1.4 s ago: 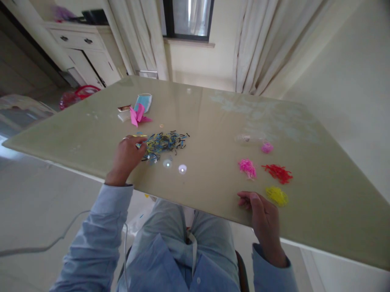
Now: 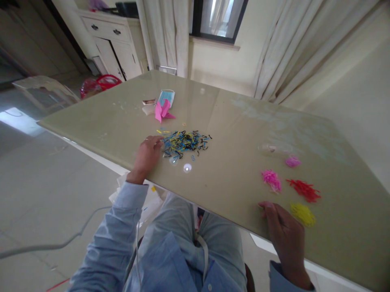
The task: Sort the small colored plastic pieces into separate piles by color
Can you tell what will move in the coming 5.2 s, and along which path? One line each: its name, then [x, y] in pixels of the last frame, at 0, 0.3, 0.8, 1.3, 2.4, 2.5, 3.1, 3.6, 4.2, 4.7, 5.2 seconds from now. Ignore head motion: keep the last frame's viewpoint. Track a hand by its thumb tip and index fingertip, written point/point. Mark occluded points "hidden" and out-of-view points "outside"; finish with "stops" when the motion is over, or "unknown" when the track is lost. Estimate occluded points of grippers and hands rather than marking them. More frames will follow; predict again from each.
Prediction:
small yellow plastic piece: hidden hidden hidden hidden [235, 175] [240, 177] [275, 192] hidden hidden hidden hidden
left hand: [161, 143]/[164, 138] [160, 144]/[165, 137] [163, 143]/[169, 139] [161, 145]/[167, 142] [233, 177]/[227, 173] [238, 179]/[231, 175] [272, 191]/[263, 184] [301, 205]/[313, 209] [297, 204]/[304, 209] [236, 187]/[236, 187] [231, 182]/[229, 180]
right hand: [267, 204]/[260, 207] [267, 204]/[261, 208] [265, 204]/[261, 207] [265, 204]/[260, 207] [265, 204]/[261, 210] [266, 204]/[260, 210] [270, 218]/[266, 229] [292, 237]/[281, 244] [293, 232]/[280, 241] [281, 223]/[276, 237] [268, 212]/[263, 223]

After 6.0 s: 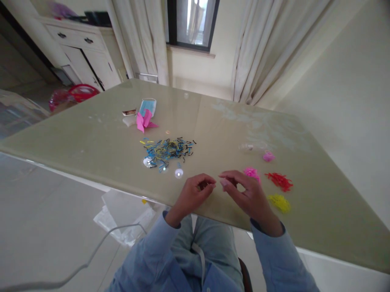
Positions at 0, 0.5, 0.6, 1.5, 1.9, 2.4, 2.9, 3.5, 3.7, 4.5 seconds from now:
small yellow plastic piece: hidden hidden hidden hidden hidden [168, 150] [216, 159] [238, 181] [243, 185] [287, 206]
right hand: [222, 181]/[218, 179] [175, 158]/[170, 156] [172, 156]/[168, 155] [169, 154]/[171, 157] [170, 154]/[171, 154] [172, 152]/[172, 153] [216, 164]/[216, 168] [241, 184]/[237, 189] [247, 189]/[242, 192] [290, 208]/[287, 208]

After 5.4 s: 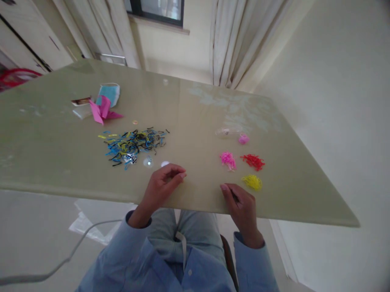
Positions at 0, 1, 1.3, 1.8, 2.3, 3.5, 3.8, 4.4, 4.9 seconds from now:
small yellow plastic piece: hidden hidden hidden hidden hidden [148, 142] [157, 153] [197, 166] [215, 174]
left hand: [185, 175]/[184, 174] [139, 141]/[144, 139] [141, 141]/[146, 140] [143, 146]/[145, 148] [137, 143]/[141, 145] [145, 145]/[146, 146] [159, 154]/[156, 158] [199, 167]/[195, 170] [217, 173]/[210, 176]
right hand: [225, 187]/[223, 193] [223, 190]/[230, 205] stops

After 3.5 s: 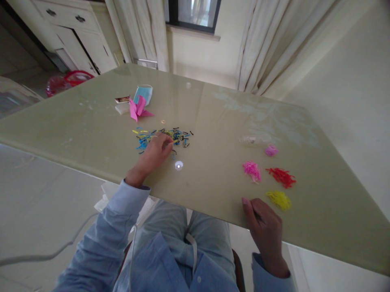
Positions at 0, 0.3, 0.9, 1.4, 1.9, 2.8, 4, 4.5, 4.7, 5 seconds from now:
small yellow plastic piece: [175, 141] [184, 153] [224, 172] [241, 183] [274, 191] hidden hidden hidden hidden hidden
left hand: [172, 144]/[172, 145] [187, 154]/[182, 158] [227, 173]/[221, 175] [245, 183]/[235, 184] [273, 191]/[275, 191] [273, 188]/[276, 189] [202, 176]/[205, 177] [201, 174]/[204, 175] stops
right hand: [244, 200]/[251, 219] [244, 200]/[249, 218] [245, 201]/[251, 220] [245, 200]/[250, 219] [244, 206]/[244, 221] [247, 213]/[250, 233] [180, 143]/[178, 137] [176, 139]/[175, 141] stops

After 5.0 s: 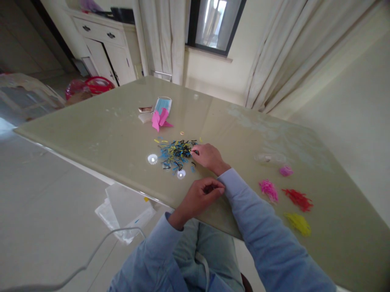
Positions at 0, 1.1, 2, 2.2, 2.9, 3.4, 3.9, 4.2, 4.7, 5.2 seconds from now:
small yellow plastic piece: hidden hidden hidden hidden [229, 165] [257, 190] [267, 194] [281, 209] [305, 220] hidden
left hand: [225, 189]/[225, 190] [225, 188]/[224, 189] [225, 187]/[224, 188] [225, 187]/[223, 188] [225, 188]/[221, 188] [222, 188]/[220, 186] stops
right hand: [193, 151]/[192, 154] [196, 145]/[193, 146] [192, 152]/[191, 154] [192, 150]/[190, 153] [231, 169]/[227, 166] [259, 195]/[253, 193] [271, 200]/[264, 198] [288, 213]/[284, 209] [312, 225]/[305, 221] [281, 232]/[276, 227]

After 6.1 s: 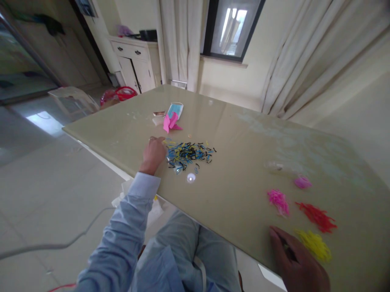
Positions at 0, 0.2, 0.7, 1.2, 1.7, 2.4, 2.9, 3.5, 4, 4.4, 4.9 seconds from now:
small yellow plastic piece: hidden hidden [173, 144] [228, 181] [269, 199] [325, 234] hidden hidden hidden hidden hidden
left hand: [161, 146]/[166, 140] [161, 143]/[166, 140] [170, 145]/[171, 146] [229, 181]/[224, 178] [269, 202]/[259, 194] [317, 231]/[319, 232] [314, 231]/[320, 234] [235, 188]/[232, 187] [219, 189]/[219, 189] [218, 187]/[218, 187] [217, 186]/[219, 187]
right hand: [273, 232]/[271, 230] [272, 232]/[273, 228] [273, 229]/[275, 228] [275, 232]/[271, 228] [276, 236]/[270, 231] [280, 243]/[270, 245] [276, 242]/[266, 243] [272, 239]/[267, 236] [237, 189]/[232, 191] [214, 147]/[211, 147] [207, 143]/[206, 146]

